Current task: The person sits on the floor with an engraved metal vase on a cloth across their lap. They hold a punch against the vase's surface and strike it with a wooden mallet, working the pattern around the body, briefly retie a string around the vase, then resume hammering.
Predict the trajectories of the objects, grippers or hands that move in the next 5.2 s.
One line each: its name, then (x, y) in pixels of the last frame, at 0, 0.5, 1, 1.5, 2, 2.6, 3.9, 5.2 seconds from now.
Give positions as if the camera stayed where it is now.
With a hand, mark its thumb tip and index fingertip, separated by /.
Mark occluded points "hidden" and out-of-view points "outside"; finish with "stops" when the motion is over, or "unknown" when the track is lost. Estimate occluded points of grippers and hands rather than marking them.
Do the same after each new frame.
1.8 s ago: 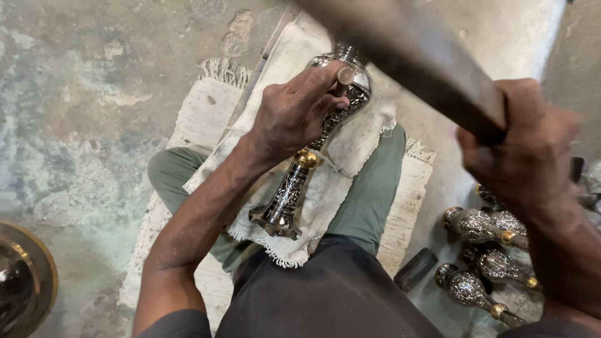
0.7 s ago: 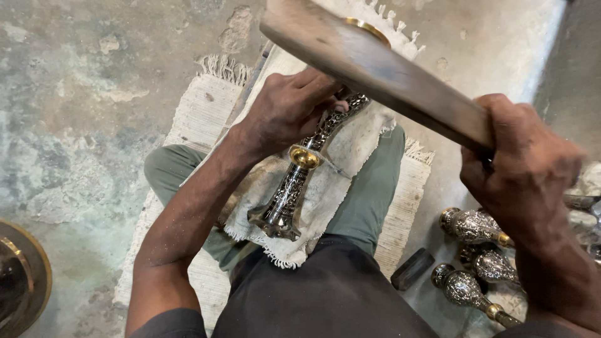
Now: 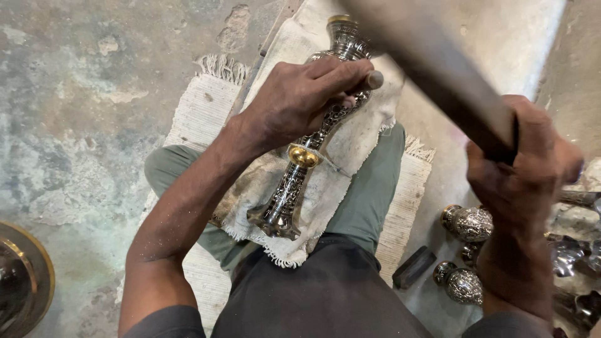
wooden mallet stick: (441, 75) (502, 70) (500, 41) (397, 57) (417, 66) (418, 78) (408, 60) (383, 77)
metal punch: (362, 84) (307, 77) (307, 87) (298, 88) (299, 89) (298, 94) (293, 98) (289, 102)
left hand: (350, 92)/(369, 65) (318, 81)/(315, 62) (317, 96)/(309, 68) (306, 97)/(292, 68) (310, 96)/(308, 77) (311, 95)/(311, 86) (309, 106)/(294, 82) (300, 106)/(296, 89)
right hand: (477, 121)/(496, 108) (478, 126)/(508, 107) (488, 89)/(510, 74) (500, 87)/(490, 52) (495, 94)/(486, 38) (503, 75)/(494, 42) (502, 77)/(500, 70) (480, 78)/(471, 35)

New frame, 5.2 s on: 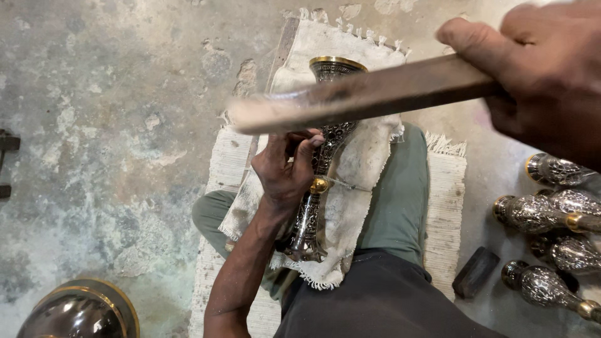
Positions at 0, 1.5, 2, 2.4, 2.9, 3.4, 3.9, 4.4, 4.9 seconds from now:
wooden mallet stick: (380, 93) (321, 75) (365, 55) (414, 64) (477, 41) (447, 82) (433, 79) (459, 47) (454, 72)
metal punch: (300, 135) (293, 117) (275, 124) (316, 126) (321, 129) (324, 130) (329, 131) (335, 132) (334, 129)
left hand: (311, 136)/(305, 122) (311, 125)/(300, 113) (296, 129)/(277, 112) (323, 139)/(314, 109) (330, 142)/(308, 109) (336, 144)/(308, 108) (336, 146)/(318, 110) (333, 147)/(322, 113) (341, 143)/(327, 109)
right hand: (479, 70)/(455, 35) (417, 35)/(389, 15) (446, 76)/(431, 34) (497, 95)/(487, 65) (492, 88)/(506, 81) (535, 97)/(524, 80) (524, 88)/(515, 74) (522, 82)/(517, 71) (530, 74)/(525, 65)

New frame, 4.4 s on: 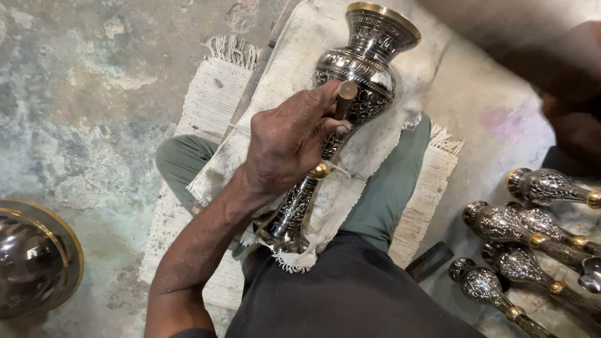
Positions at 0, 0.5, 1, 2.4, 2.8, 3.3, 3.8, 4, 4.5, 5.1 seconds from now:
wooden mallet stick: (498, 33) (482, 61) (487, 37) (564, 48) (503, 52) (506, 61) (498, 60) (497, 62) (555, 73) (549, 86)
metal punch: (343, 103) (344, 99) (345, 88) (359, 91) (362, 91) (365, 92) (367, 88) (370, 87) (385, 94) (393, 96)
left hand: (334, 119)/(336, 77) (346, 116)/(342, 73) (346, 111)/(340, 64) (359, 122)/(351, 79) (359, 123)/(357, 77) (351, 113)/(362, 74) (360, 111)/(360, 71) (366, 115)/(371, 68) (371, 122)/(389, 80) (379, 127)/(400, 78)
right hand: (546, 93)/(546, 79) (559, 86)/(558, 75) (560, 72)/(562, 65) (537, 102)/(543, 79) (538, 112)/(534, 88) (526, 119)/(513, 91) (552, 102)/(559, 76) (559, 103)/(569, 80) (533, 130)/(553, 120) (577, 138)/(589, 119)

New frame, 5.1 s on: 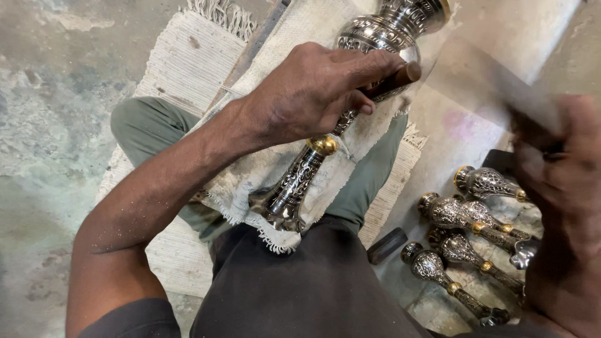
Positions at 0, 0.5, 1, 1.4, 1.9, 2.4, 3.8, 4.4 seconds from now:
wooden mallet stick: (507, 94) (578, 86) (522, 89) (529, 88) (518, 62) (531, 79) (537, 92) (529, 66)
metal punch: (392, 82) (397, 85) (406, 84) (416, 76) (416, 74) (422, 73) (412, 81) (413, 68)
left hand: (372, 111)/(404, 63) (373, 108)/(411, 67) (383, 95)/(416, 74) (396, 86)/(424, 61) (389, 88)/(430, 52) (403, 85)/(426, 64) (388, 87)/(427, 60) (400, 91)/(431, 52)
right hand: (522, 141)/(533, 126) (544, 140)/(551, 121) (558, 128)/(581, 108) (560, 119)/(579, 110) (533, 123)/(547, 110) (559, 114)/(568, 98) (590, 129)/outside (579, 112)/(594, 82)

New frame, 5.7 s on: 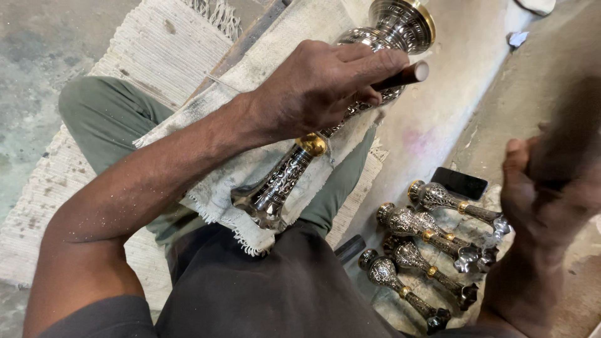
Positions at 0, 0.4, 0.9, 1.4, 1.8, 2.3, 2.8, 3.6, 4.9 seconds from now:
wooden mallet stick: (573, 117) (563, 122) (489, 112) (525, 119) (534, 116) (557, 123) (460, 83) (486, 171) (439, 117)
metal punch: (398, 78) (396, 80) (394, 81) (396, 83) (393, 84) (392, 68) (369, 68) (384, 96) (384, 99)
left hand: (384, 93)/(417, 56) (384, 86)/(419, 57) (382, 88)/(416, 60) (381, 94)/(414, 68) (374, 93)/(408, 71) (376, 85)/(398, 48) (358, 85)/(375, 58) (372, 101)/(405, 94) (372, 101)/(401, 96)
right hand: (533, 160)/(552, 141) (522, 162)/(564, 125) (527, 166)/(552, 136) (527, 159)/(555, 133) (522, 164)/(552, 138) (526, 162)/(544, 132) (488, 144)/(516, 117) (411, 177)/(425, 165) (416, 156)/(427, 162)

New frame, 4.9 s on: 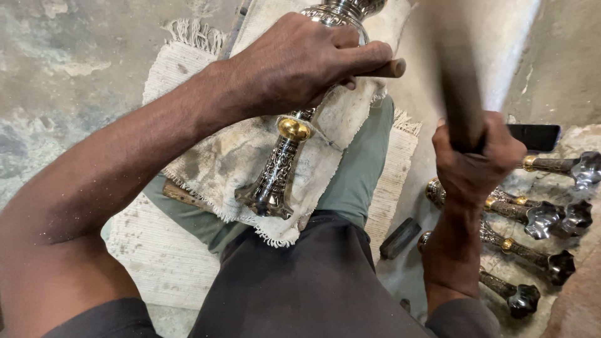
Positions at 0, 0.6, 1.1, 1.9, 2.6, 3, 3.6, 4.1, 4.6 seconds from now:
wooden mallet stick: (457, 70) (538, 130) (497, 113) (432, 97) (502, 74) (445, 70) (443, 63) (396, 58) (461, 62)
metal punch: (376, 69) (376, 74) (377, 80) (365, 68) (330, 23) (338, 44) (336, 47) (334, 54) (348, 48)
left hand: (364, 75)/(392, 61) (362, 78)/(394, 66) (360, 74)/(394, 69) (352, 75)/(378, 58) (338, 42)/(332, 22) (337, 60)/(340, 14) (332, 58)/(336, 18) (334, 59)/(345, 18) (335, 61)/(347, 23)
right hand: (443, 119)/(455, 123) (448, 118)/(464, 121) (427, 130)/(437, 135) (425, 150)/(438, 160) (422, 150)/(437, 135) (450, 150)/(513, 109) (455, 139)/(506, 94) (444, 136)/(489, 100) (445, 132)/(500, 93)

